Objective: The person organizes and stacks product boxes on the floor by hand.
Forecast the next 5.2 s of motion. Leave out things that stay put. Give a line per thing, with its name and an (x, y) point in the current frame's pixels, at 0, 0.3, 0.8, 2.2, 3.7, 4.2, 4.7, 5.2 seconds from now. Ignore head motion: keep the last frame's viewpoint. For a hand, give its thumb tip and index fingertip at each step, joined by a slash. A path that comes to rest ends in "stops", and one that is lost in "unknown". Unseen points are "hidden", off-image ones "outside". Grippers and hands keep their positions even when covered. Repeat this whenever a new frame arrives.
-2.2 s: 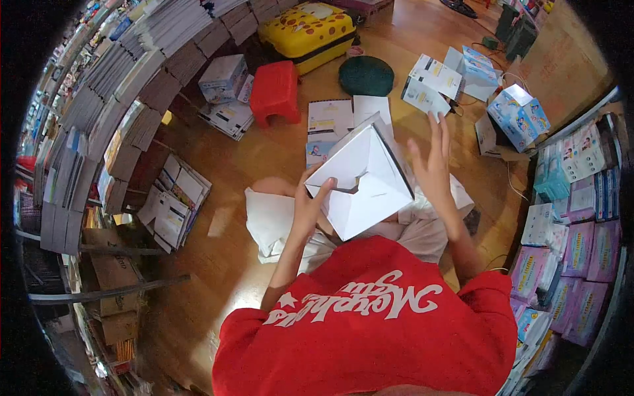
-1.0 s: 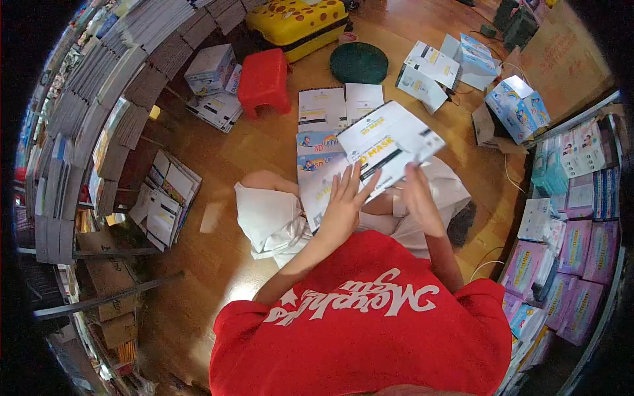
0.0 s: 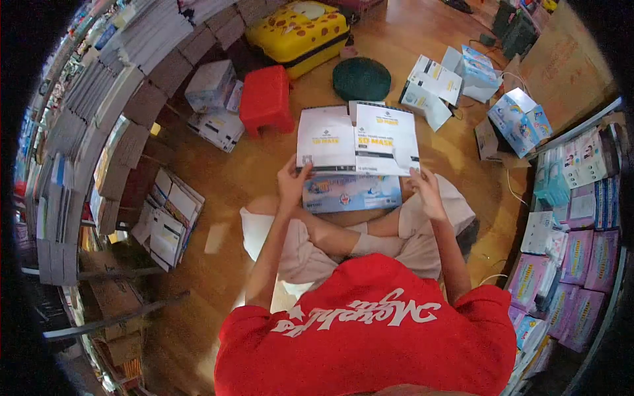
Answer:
white 5D mask box: (358, 140) (347, 122) (344, 117) (344, 117) hidden hidden hidden hidden
white 5D mask box: (432, 89) (432, 89) (432, 89) (359, 173) (358, 154) (353, 141) (349, 120) (349, 120)
left hand: (310, 164)/(305, 154) (309, 139)/(306, 134) (311, 145)/(305, 136) (333, 176)/(318, 160) (306, 185)/(307, 178) (312, 164)/(307, 158) (320, 148)/(313, 134) (324, 142)/(313, 126)
right hand: (412, 171)/(411, 168) (387, 142)/(392, 134) (414, 124)/(431, 118) (409, 168)/(421, 143) (419, 186)/(420, 172) (403, 163)/(404, 158) (381, 137)/(393, 131) (486, 111)/(501, 103)

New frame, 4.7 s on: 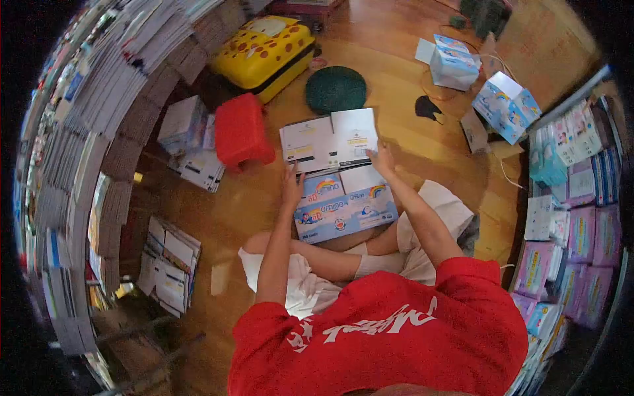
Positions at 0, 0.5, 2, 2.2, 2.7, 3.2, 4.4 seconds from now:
blue cartoon mask box: (506, 106) (506, 106) (365, 221) (374, 219) (386, 230) (374, 246) (351, 214)
left hand: (305, 174)/(295, 161) (307, 173)/(293, 158) (350, 259)/(313, 228) (342, 244)/(322, 221) (358, 238)/(332, 219) (358, 246)/(339, 230) (346, 232)/(342, 218)
right hand: (366, 151)/(377, 141) (472, 107)/(487, 95) (391, 175)/(385, 145) (403, 190)/(405, 147) (405, 238)/(414, 203) (387, 235)/(388, 212) (385, 205)/(386, 203)

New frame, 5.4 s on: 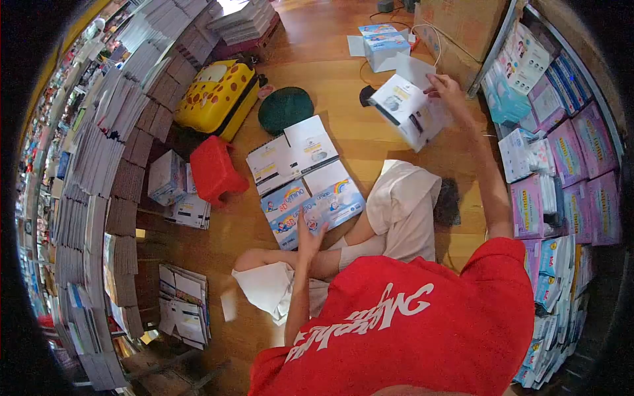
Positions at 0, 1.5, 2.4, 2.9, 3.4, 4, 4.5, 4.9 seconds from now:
white 5D mask box: (410, 105) (314, 198) (281, 150) (287, 151) stops
blue cartoon mask box: (383, 48) (383, 48) (383, 48) (383, 48) (378, 44) (376, 43) (359, 126) (317, 207)
left hand: (327, 227)/(305, 207) (327, 233)/(310, 206) (259, 191)/(250, 185) (274, 181)/(255, 176) (329, 182)/(313, 168) (327, 181)/(313, 167) (311, 190)/(303, 179) (295, 242)/(286, 233)
right hand: (429, 78)/(424, 79) (348, 199)/(342, 197) (339, 146)/(342, 139) (329, 148)/(330, 137) (379, 57)/(374, 41) (390, 48)/(377, 39) (422, 127)/(413, 106) (375, 210)/(370, 189)

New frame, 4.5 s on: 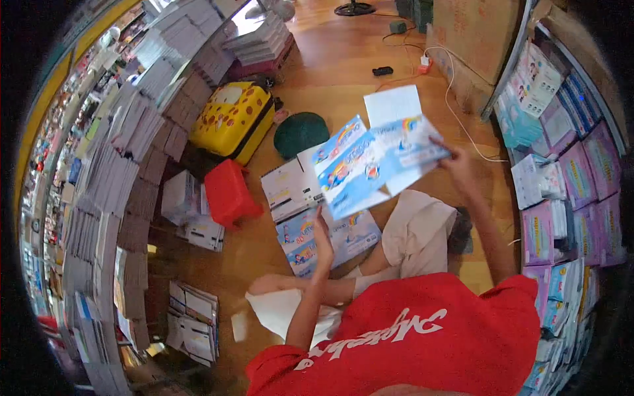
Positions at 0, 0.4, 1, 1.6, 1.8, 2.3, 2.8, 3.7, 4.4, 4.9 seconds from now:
blue cartoon mask box: (376, 158) (330, 243) (325, 237) (323, 240) hidden hidden hidden hidden hidden hidden
stack of flattened blue boxes: (327, 241) (327, 241) (327, 241) (325, 238) (321, 235) (332, 234) (337, 233) (335, 230) (336, 230) (330, 239)
left hand: (327, 221)/(319, 209) (310, 272)/(302, 262) (303, 251)/(296, 248) (298, 248)/(297, 245) (294, 249)/(283, 239) (301, 251)/(291, 242) (299, 253)/(297, 245) (305, 254)/(295, 242) (344, 232)/(329, 218) (340, 241)/(324, 233)
right hand: (438, 160)/(430, 139) (391, 243)/(386, 222) (373, 226)/(372, 216) (352, 216)/(357, 213) (359, 217)/(359, 204) (371, 225)/(370, 208) (376, 225)/(375, 206) (376, 221)/(373, 205) (376, 222)/(375, 210) (374, 230)/(372, 217)

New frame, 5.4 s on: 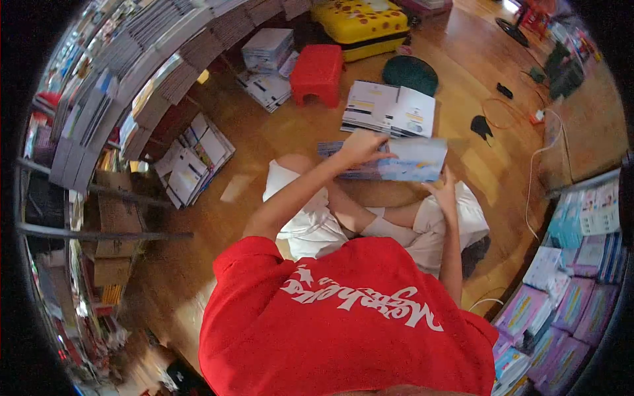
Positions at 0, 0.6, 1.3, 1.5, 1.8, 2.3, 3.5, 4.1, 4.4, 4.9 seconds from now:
stack of flattened blue boxes: (384, 159) (235, 115) (241, 116) (241, 116) (238, 110) stops
stack of flattened white boxes: (389, 110) (389, 110) (389, 110) (389, 110) (389, 110) (389, 110) (388, 148) (389, 162) (388, 159) (388, 168)
left hand: (393, 158)/(382, 141) (216, 113)/(213, 122) (224, 115)/(223, 127) (224, 115)/(221, 123) (242, 106)/(229, 101) (268, 114)/(259, 98) (347, 151)/(344, 133) (345, 154)/(341, 140) (346, 155)/(334, 119) (364, 167)/(366, 154)
right hand: (424, 183)/(438, 163) (427, 179)/(434, 167) (416, 179)/(418, 170) (418, 181)/(421, 171) (420, 181)/(422, 172) (423, 179)/(428, 171) (421, 171)/(432, 159) (421, 177)/(427, 168) (420, 178)/(426, 170) (423, 184)/(428, 175)

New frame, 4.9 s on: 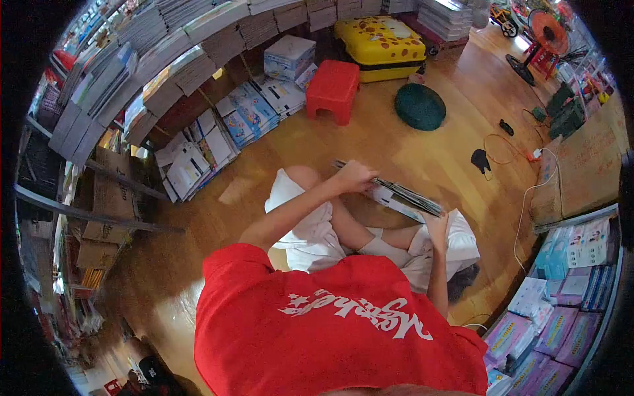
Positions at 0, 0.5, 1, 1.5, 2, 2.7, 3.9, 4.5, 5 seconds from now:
stack of flattened white boxes: (392, 191) (241, 104) (215, 133) stops
blue cartoon mask box: (290, 58) (290, 58) (290, 58) (290, 58) (290, 58) (289, 50) (395, 182) (403, 188) (398, 175)
left hand: (371, 187)/(374, 175) (233, 118)/(227, 124) (204, 136)/(203, 144) (210, 135)/(203, 126) (267, 77)/(260, 83) (281, 55)/(286, 58) (372, 176)/(372, 172) (391, 191)/(383, 175) (386, 187)/(377, 177)
right hand: (423, 210)/(429, 202) (443, 204)/(448, 198) (424, 197)/(427, 194) (426, 202)/(428, 199) (424, 200)/(426, 195) (426, 199)/(428, 196) (429, 211)/(439, 198) (419, 202)/(434, 191) (419, 204)/(441, 184)

